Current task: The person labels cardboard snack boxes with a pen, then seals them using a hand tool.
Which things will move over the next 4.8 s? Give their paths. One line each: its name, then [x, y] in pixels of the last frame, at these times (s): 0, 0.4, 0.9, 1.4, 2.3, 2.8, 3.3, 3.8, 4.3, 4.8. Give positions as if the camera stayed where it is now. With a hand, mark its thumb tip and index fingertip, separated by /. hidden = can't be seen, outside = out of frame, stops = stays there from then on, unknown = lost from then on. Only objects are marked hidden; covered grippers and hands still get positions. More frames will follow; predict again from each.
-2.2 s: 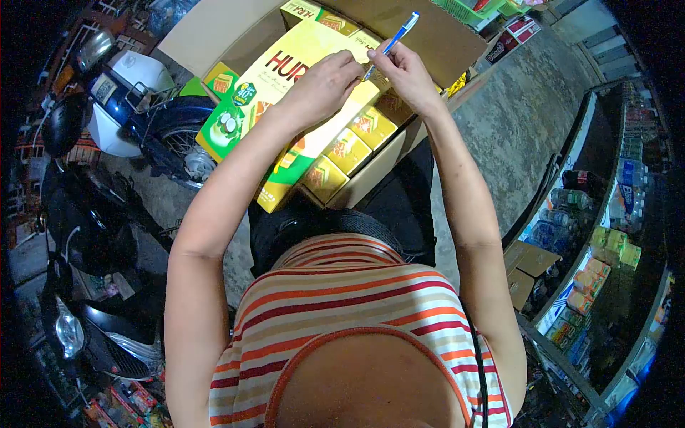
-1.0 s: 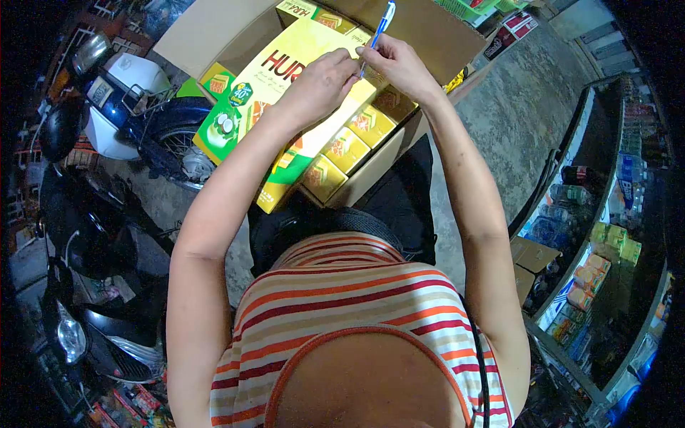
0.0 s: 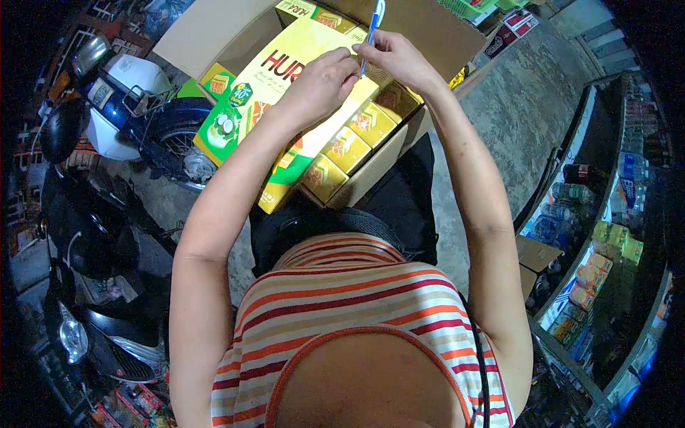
blue and white pen: [371, 34] [364, 35] [368, 35] [393, 33] [379, 38] [378, 38] [375, 39] [462, 96] [482, 101] [516, 70]
yellow and green Hura Deli cake box: [286, 106] [287, 106] [287, 105] [286, 107] [286, 107] [286, 107] [286, 108] [296, 105] [307, 104] [306, 84]
yellow handle cord: hidden hidden hidden hidden [353, 75] [353, 78] [348, 79] [350, 96] [338, 98] [327, 112]
left hand: [355, 78]/[354, 74] [356, 77]/[353, 72] [358, 80]/[355, 74] [362, 89]/[361, 84] [347, 80]/[345, 76] [347, 81]/[345, 76] [348, 80]/[345, 75] [361, 106]/[351, 87] [326, 153]/[332, 94] [374, 108]/[368, 46]
right hand: [354, 45]/[361, 53] [350, 49]/[358, 54] [354, 48]/[365, 58] [369, 37]/[376, 49] [358, 52]/[372, 59] [357, 54]/[369, 59] [355, 59]/[368, 60] [436, 88]/[432, 89] [476, 97]/[472, 98] [445, 69]/[442, 67]

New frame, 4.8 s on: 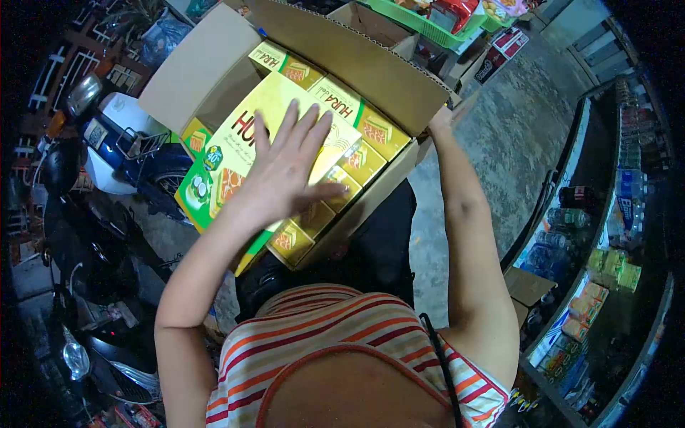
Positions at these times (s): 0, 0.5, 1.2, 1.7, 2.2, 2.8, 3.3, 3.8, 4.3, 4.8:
blue and white pen: [495, 110] [536, 64] [374, 131] [568, 336] [285, 311] [288, 261] [432, 288] [316, 273] [386, 237] [391, 199]
yellow and green Hura Deli cake box: [262, 160] [266, 165] [251, 178] [205, 160] [241, 193] [213, 232] [276, 195] [250, 223] [267, 219] [275, 207]
yellow handle cord: [304, 207] [309, 247] stops
yellow handle cord: hidden [500, 38] [348, 182] hidden [249, 290] [251, 260] [372, 243] [279, 255] [293, 255] [310, 241]
left hand: [331, 179]/[321, 113] [363, 109]/[337, 107] [207, 220]/[209, 211] [172, 169]/[187, 148] [132, 184]/[207, 132] [192, 285]/[130, 256] [179, 194]/[201, 184] [273, 224]/[291, 215] [308, 192]/[307, 184] [333, 184]/[332, 174]
right hand: [427, 107]/[424, 104] [508, 49]/[504, 46] [349, 136]/[350, 136] [584, 266]/[588, 215] [257, 307]/[263, 293] [265, 271]/[268, 262] [382, 261]/[381, 252] [303, 280]/[292, 268] [348, 232]/[351, 225] [369, 193]/[368, 179]

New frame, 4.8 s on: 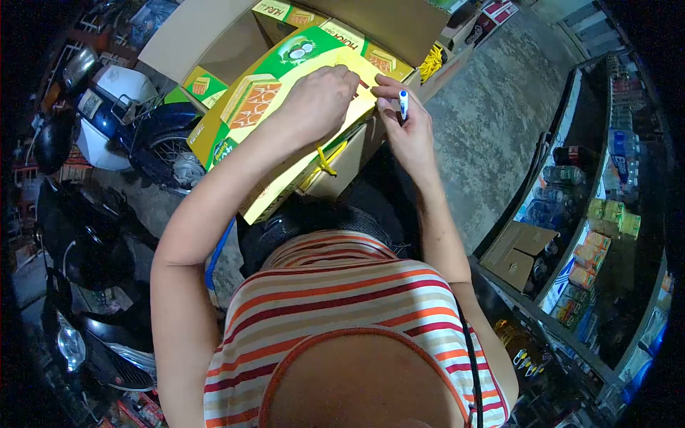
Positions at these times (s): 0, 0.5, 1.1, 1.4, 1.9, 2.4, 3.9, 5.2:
blue and white pen: [404, 107] [406, 107] [414, 106] [442, 97] [449, 103] [436, 104] [418, 78] [409, 85]
yellow handle cord: [322, 155] [337, 148] [331, 135] [332, 135] [340, 146] [334, 130] [325, 133] [327, 139]
left hand: [346, 96]/[344, 87] [352, 105]/[356, 95] [349, 86]/[345, 81] [350, 83]/[344, 81] [355, 101]/[359, 93] [344, 89]/[345, 77] [350, 88]/[352, 82] [353, 96]/[352, 90]
right hand: [382, 101]/[380, 90] [384, 102]/[381, 93] [391, 95]/[379, 94] [456, 72]/[414, 72] [459, 77]/[423, 76] [436, 80]/[414, 81] [392, 74]/[393, 78] [385, 83]/[390, 90]

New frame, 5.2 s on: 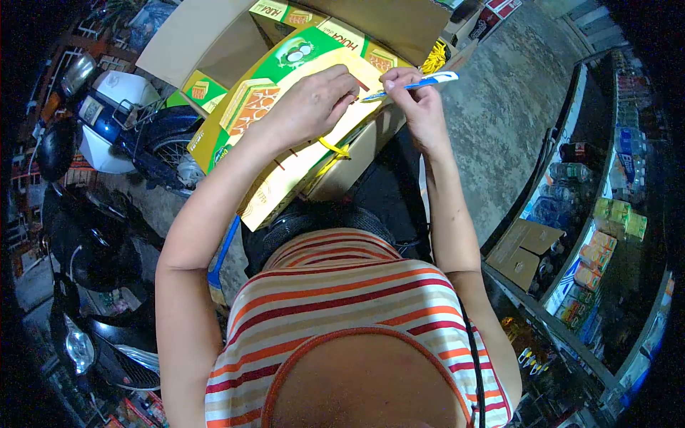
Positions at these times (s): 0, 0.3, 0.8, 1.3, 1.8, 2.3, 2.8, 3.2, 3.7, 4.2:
blue and white pen: [411, 87] [401, 69] [408, 73] [401, 73] [408, 118] [385, 107] [427, 104] [428, 92] [411, 86] [380, 56]
yellow handle cord: [327, 144] [329, 145] [325, 144] [326, 145] [328, 146] [328, 147] [335, 152] [329, 153] [333, 144] [338, 134]
left hand: [352, 99]/[352, 93] [350, 101]/[353, 95] [351, 95]/[353, 89] [353, 95]/[353, 89] [353, 94]/[352, 88] [351, 99]/[350, 91] [349, 112]/[356, 102] [351, 93]/[349, 91] [351, 92]/[349, 86] [343, 88]/[342, 83]
right hand: [386, 85]/[391, 92] [379, 69]/[382, 76] [387, 68]/[389, 76] [381, 70]/[384, 77] [399, 87]/[399, 74] [370, 96]/[373, 85] [398, 72]/[391, 64] [409, 69]/[393, 69] [383, 73]/[383, 68] [358, 70]/[365, 75]

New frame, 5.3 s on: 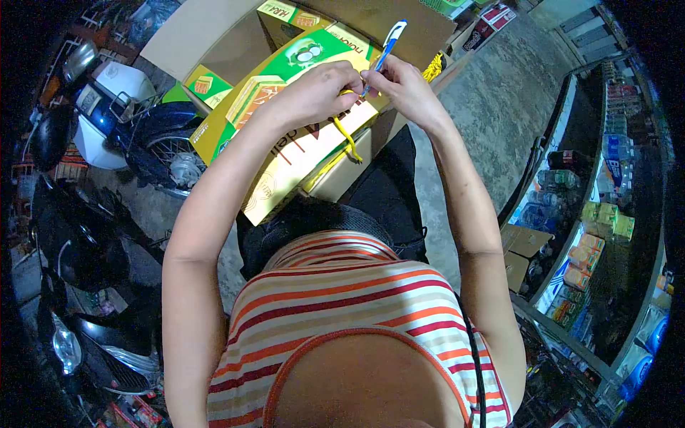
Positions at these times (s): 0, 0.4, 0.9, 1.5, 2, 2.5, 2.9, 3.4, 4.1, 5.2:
blue and white pen: [383, 58] [392, 57] [399, 61] [397, 63] [389, 60] [389, 61] [387, 61] [386, 62] [392, 62] [409, 64]
yellow handle cord: [341, 128] [343, 129] [344, 132] [349, 124] [349, 125] [349, 125] [349, 125] [348, 125] [349, 122] [264, 144]
left hand: [354, 95]/[352, 91] [358, 96]/[356, 92] [354, 102]/[360, 94] [355, 90]/[358, 84] [356, 92]/[354, 88] [357, 92]/[353, 90] [356, 93]/[353, 91] [356, 94]/[354, 90] [355, 84]/[356, 82] [201, 181]/[201, 175]
right hand: [364, 74]/[371, 78] [368, 70]/[375, 76] [376, 68]/[379, 73] [375, 71]/[381, 75] [367, 73]/[375, 78] [367, 75]/[375, 79] [365, 76]/[375, 79] [366, 76]/[379, 80] [369, 73]/[375, 78] [391, 61]/[381, 65]

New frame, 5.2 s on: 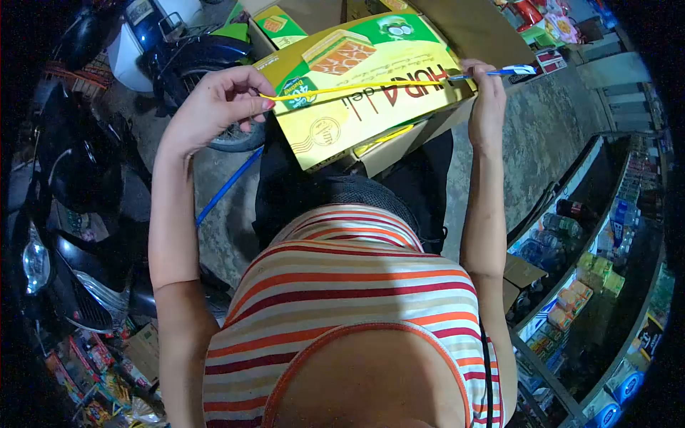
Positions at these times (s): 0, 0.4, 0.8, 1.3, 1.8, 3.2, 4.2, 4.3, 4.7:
blue and white pen: [492, 74] [371, 97] [364, 87] [356, 84] [347, 107] [332, 125] [423, 165] [417, 161] [412, 155]
yellow and green Hura Deli cake box: [359, 88] [348, 82] [348, 82] [348, 82] [347, 83] [352, 82] [378, 81] stops
yellow handle cord: [353, 89] [344, 101] [336, 101] [338, 117] [392, 93] [396, 100] [411, 111] [410, 107] [397, 104]
left hand: [271, 100]/[270, 96] [320, 96]/[328, 85] [310, 102]/[319, 95] [312, 123]/[319, 111] [289, 110]/[261, 86] [291, 112]/[281, 105] [376, 119]/[376, 113] [373, 114]/[373, 110] [357, 123]/[358, 115]
right hand: [479, 66]/[468, 66] [347, 117]/[345, 93] [332, 106]/[335, 106] [330, 103]/[332, 112] [340, 126]/[347, 122] [346, 131]/[345, 117] [393, 146]/[402, 141] [385, 141]/[397, 138] [382, 136]/[395, 137]

